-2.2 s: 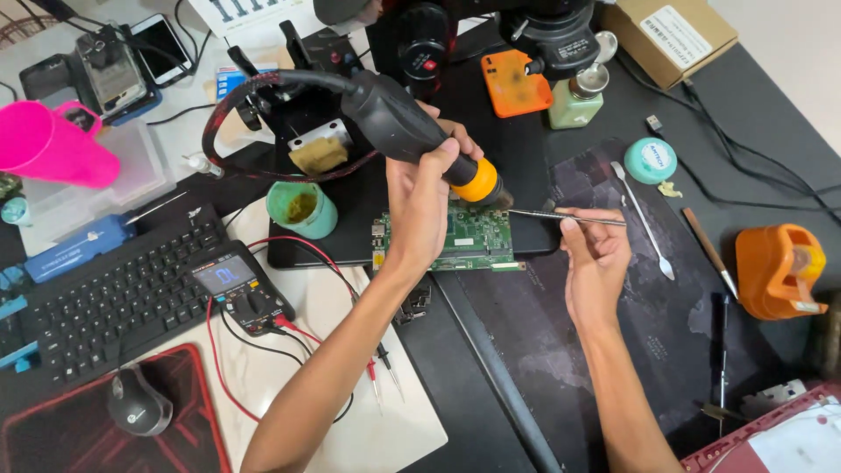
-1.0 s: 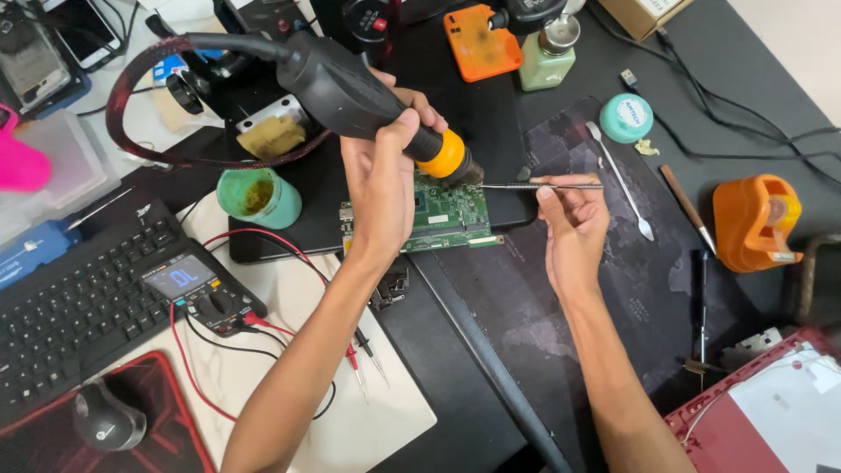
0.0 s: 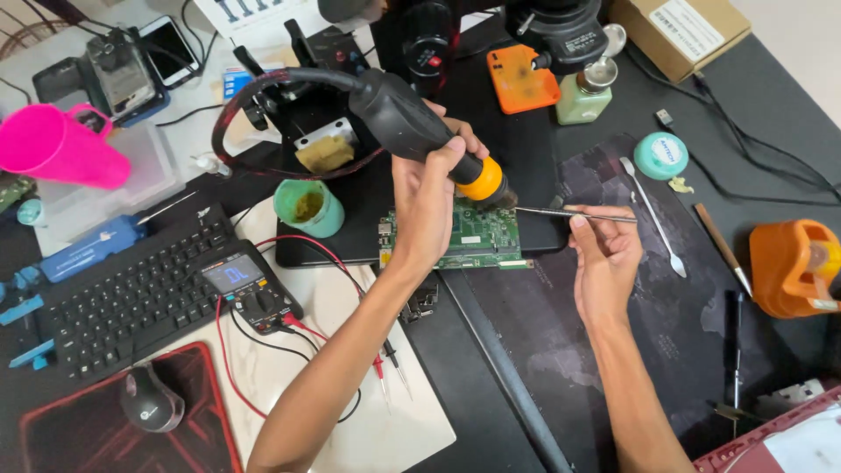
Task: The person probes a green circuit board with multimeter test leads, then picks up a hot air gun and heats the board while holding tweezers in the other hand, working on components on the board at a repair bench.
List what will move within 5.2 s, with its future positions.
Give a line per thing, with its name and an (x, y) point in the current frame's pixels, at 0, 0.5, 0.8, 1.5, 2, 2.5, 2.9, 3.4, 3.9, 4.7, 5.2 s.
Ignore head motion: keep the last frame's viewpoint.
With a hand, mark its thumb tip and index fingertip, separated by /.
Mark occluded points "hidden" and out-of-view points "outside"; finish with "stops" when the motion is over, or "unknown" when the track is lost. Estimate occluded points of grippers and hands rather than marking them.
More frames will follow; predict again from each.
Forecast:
metal tweezers: (576, 214) (576, 215) (575, 213) (577, 213) (577, 213) (577, 213) (578, 215) (575, 213) (577, 211) (590, 209) (597, 190)
right hand: (575, 218)/(587, 211) (573, 218)/(586, 213) (572, 217)/(586, 213) (575, 217)/(588, 212) (575, 219)/(588, 214) (576, 218)/(589, 212) (578, 218)/(590, 212) (574, 216)/(585, 210) (576, 217)/(588, 210) (596, 215)/(595, 199) (602, 193)/(599, 176)

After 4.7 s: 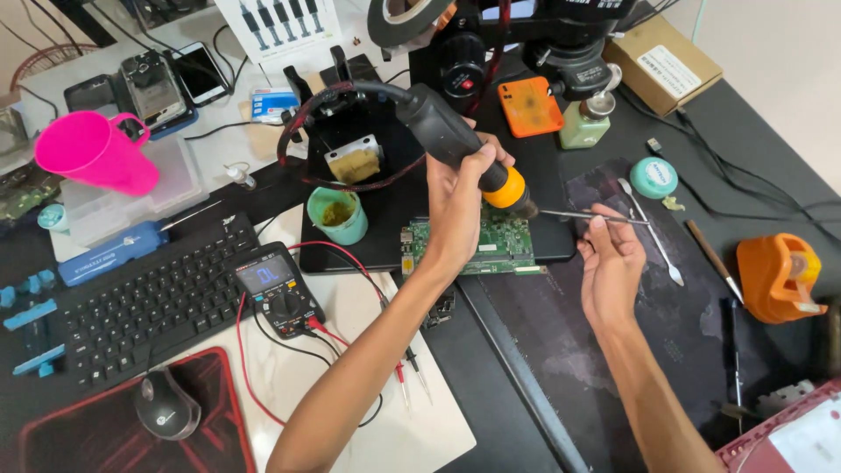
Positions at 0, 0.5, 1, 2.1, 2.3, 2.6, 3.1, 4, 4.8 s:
metal tweezers: (594, 217) (600, 199) (588, 201) stops
right hand: (600, 222)/(598, 208) (605, 202)/(601, 187) (591, 203)/(590, 192) (590, 199)/(596, 188) (586, 196)/(591, 186) stops

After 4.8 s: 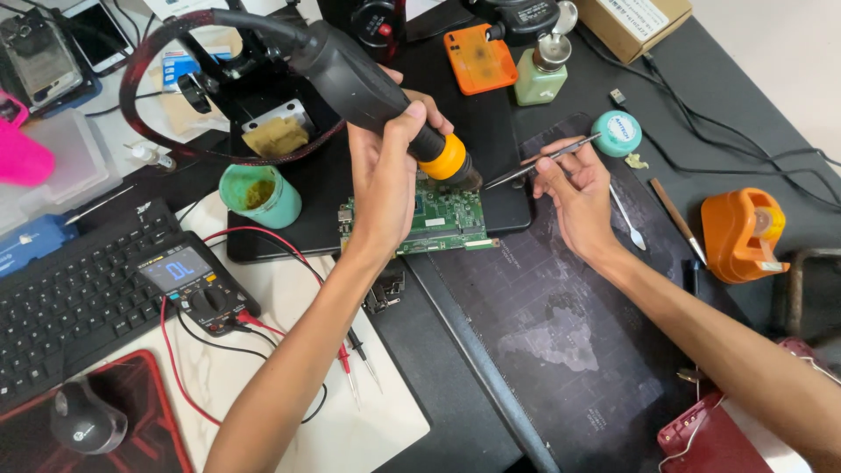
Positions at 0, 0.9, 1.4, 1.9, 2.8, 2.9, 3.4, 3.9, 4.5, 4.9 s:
metal tweezers: (543, 160) (542, 159) (543, 160) (543, 160) (544, 160) (545, 160) (544, 159) (558, 163) (517, 101) (506, 113)
right hand: (542, 163)/(547, 151) (542, 162)/(546, 150) (542, 162)/(547, 149) (543, 161)/(547, 149) (543, 163)/(548, 150) (544, 162)/(549, 149) (545, 159)/(548, 148) (573, 132)/(553, 143) (505, 125)/(518, 110) (508, 121)/(514, 87)

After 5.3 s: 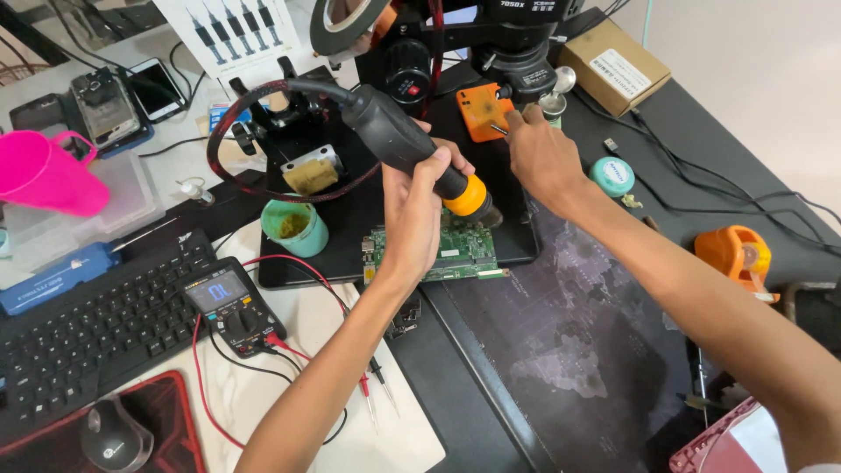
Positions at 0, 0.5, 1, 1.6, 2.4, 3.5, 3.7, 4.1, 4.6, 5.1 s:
metal tweezers: (502, 133) (490, 131) (496, 152) (492, 142) (529, 143) (574, 187) (579, 181) (543, 200) (543, 202) (539, 205)
orange silicone pad: (484, 112) (480, 114) (480, 124) (469, 130) (476, 134) stops
right hand: (513, 142)/(511, 118) (487, 149)/(492, 127) (487, 169)/(486, 141) (471, 162)/(505, 107) (521, 161)/(526, 138) (567, 199)/(574, 189) (572, 189)/(582, 181) (543, 203)/(551, 192) (540, 204)/(550, 194) (537, 208)/(547, 197)

